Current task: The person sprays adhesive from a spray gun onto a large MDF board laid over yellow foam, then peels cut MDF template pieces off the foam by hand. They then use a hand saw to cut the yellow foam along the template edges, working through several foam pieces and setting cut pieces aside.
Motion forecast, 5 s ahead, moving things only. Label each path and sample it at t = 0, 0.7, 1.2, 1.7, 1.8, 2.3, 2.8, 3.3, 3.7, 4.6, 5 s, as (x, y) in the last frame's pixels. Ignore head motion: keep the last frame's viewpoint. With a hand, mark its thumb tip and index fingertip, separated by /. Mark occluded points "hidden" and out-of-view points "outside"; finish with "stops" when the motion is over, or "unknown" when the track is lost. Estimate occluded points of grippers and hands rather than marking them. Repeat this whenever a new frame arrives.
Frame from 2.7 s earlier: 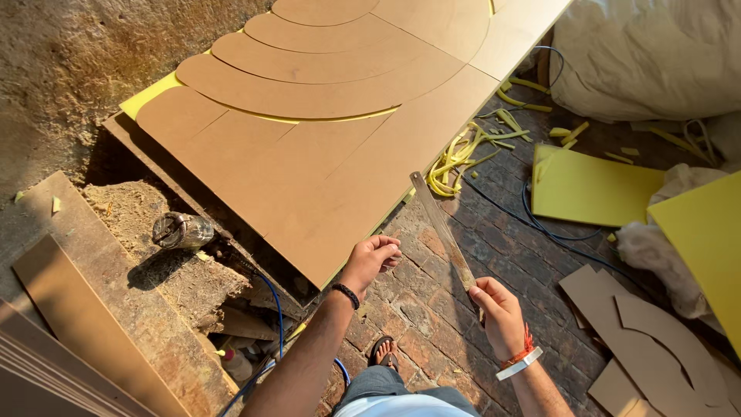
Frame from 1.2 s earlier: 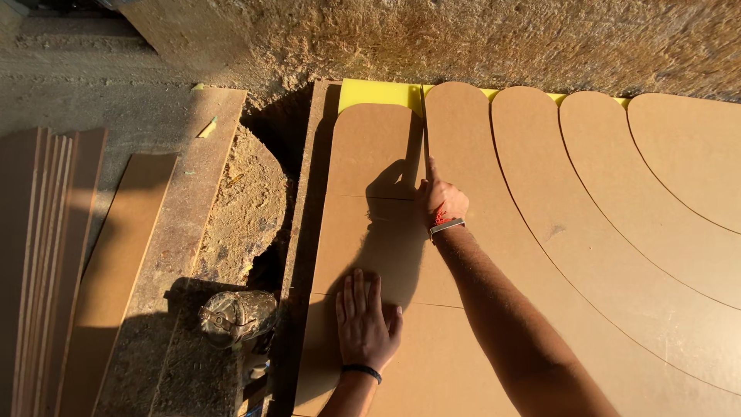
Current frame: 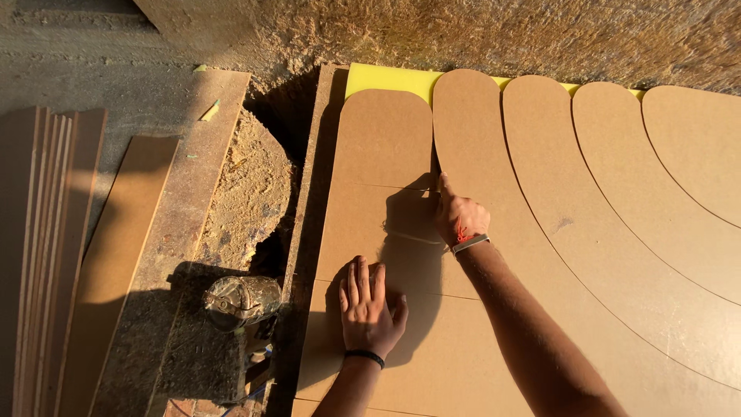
long flat metal saw blade: (437, 160) (485, 291) (531, 344) (568, 369) (562, 364) (590, 384) outside outside outside (738, 332) (733, 291)
left hand: (400, 296)/(377, 263) (403, 299)/(384, 271) (506, 405)/(484, 378) outside/(521, 411) outside outside/(532, 410) outside outside/(518, 416) outside/(523, 415) outside/(637, 386) outside/(639, 389)
right hand: (442, 199)/(444, 172) (514, 324)/(495, 295) (560, 359)/(531, 333) (608, 393)/(579, 372) (605, 387)/(575, 366) (655, 406)/(621, 391) outside outside outside (738, 406)/outside (716, 363)/(737, 330)

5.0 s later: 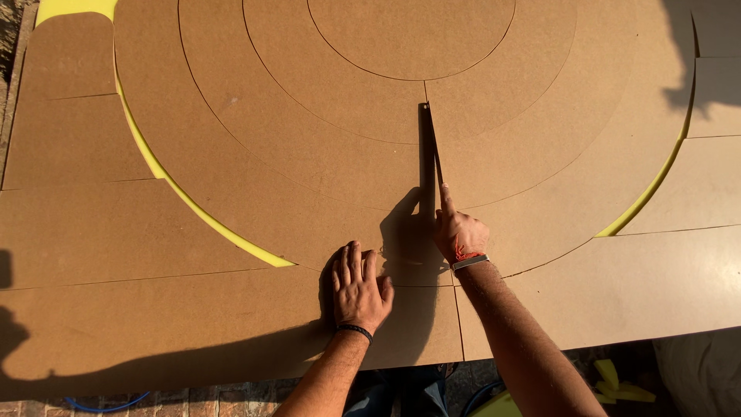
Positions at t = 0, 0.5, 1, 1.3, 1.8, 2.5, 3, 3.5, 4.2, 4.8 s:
long flat metal saw blade: (435, 148) (438, 160) (444, 196) (443, 184) (444, 202) (466, 377) (527, 322) (371, 274) (95, 318) outside
long tapered yellow foam piece with MDF backing: (208, 330) (208, 330) (208, 330) (208, 330) (208, 330) (208, 330) (225, 304) (190, 327) (192, 389) (165, 380)
curved MDF and foam corner section: (70, 151) (70, 151) (70, 151) (70, 151) (70, 151) (70, 151) (70, 151) (64, 180) (70, 176) (98, 171)
left hand: (386, 279)/(370, 250) (385, 278)/(370, 250) (387, 272)/(371, 244) (384, 266)/(373, 238) (389, 271)/(372, 243) (361, 287)/(350, 262) (218, 313)/(224, 321) (190, 318)/(189, 306) (157, 395)/(176, 380) (181, 381)/(191, 368)
right hand: (435, 215)/(447, 182) (444, 215)/(449, 183) (451, 251)/(454, 220) (450, 235)/(452, 204) (447, 253)/(452, 221) outside/(479, 413) outside/(534, 389) (425, 341)/(422, 325) (173, 318)/(153, 305) (66, 324)/(26, 318)

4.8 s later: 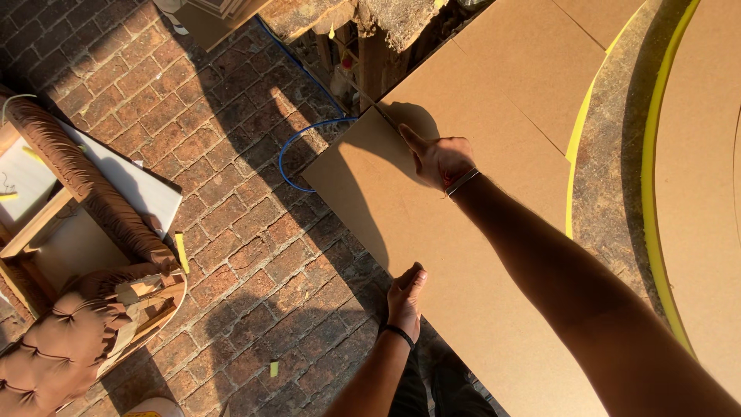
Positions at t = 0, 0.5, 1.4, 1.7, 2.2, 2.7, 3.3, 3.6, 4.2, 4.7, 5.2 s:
long flat metal saw blade: (382, 112) (468, 214) outside outside outside outside outside outside outside outside outside
long tapered yellow foam piece with MDF backing: (463, 284) (471, 308) (495, 350) (609, 359) (657, 350) (668, 393) (634, 413) outside outside outside outside
curved MDF and foam corner section: (521, 58) (504, 88) (501, 56) stops
left hand: (423, 271)/(419, 262) (416, 268)/(408, 262) (415, 281)/(411, 271) (544, 260)/(527, 246) (566, 296)/(562, 292) (615, 335)/(624, 324) outside outside outside outside outside
right hand: (419, 158)/(402, 125) (521, 273)/(496, 238) outside outside outside outside outside outside outside outside outside

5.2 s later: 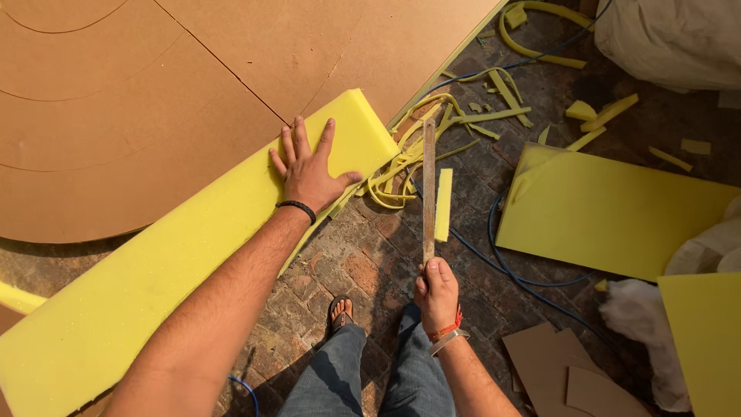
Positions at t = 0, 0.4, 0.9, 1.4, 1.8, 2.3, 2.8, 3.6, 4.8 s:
long flat metal saw blade: (430, 191) (435, 145) (409, 145) (391, 124) (361, 160) (344, 223) (308, 270) (234, 350) (167, 414)
long tapered yellow foam piece with MDF backing: (203, 255) (242, 227) (253, 219) (246, 221) (252, 218) (273, 201) (267, 243) (229, 257) (222, 303)
left hand: (360, 177)/(328, 121) (327, 181)/(312, 132) (321, 185)/(307, 137) (323, 181)/(309, 133) (321, 171)/(311, 131) (344, 139)/(319, 103) (312, 172)/(309, 136) (220, 289)/(219, 249) (186, 294)/(214, 248)
right hand: (432, 257)/(422, 266) (414, 204)/(403, 206) (382, 198)/(372, 203) (362, 212)/(351, 220) (336, 254)/(326, 262) (327, 276)/(317, 284) (290, 318)/(280, 322) (221, 378)/(212, 387) outside

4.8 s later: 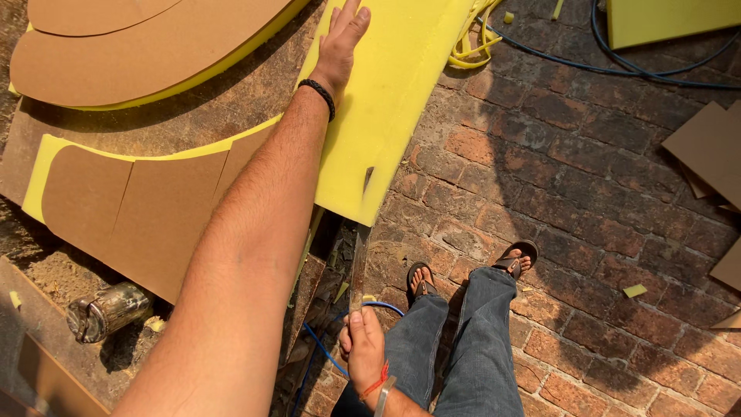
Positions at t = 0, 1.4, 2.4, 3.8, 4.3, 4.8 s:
long flat metal saw blade: (361, 241) (523, 120) (445, 67) (589, 7) outside outside
long tapered yellow foam piece with MDF backing: (394, 46) outside (251, 38) (324, 98) (362, 89) (375, 33)
left hand: outside (327, 100)/(276, 89) (379, 90)/(353, 39) (369, 67)/(326, 19) (348, 63)/(297, 40) (376, 24)/outside
right hand: (353, 293)/(343, 306) (493, 205)/(481, 213) (428, 172)/(417, 185) (541, 83)/(528, 87) (474, 38)/(464, 50) (505, 20)/(491, 30)

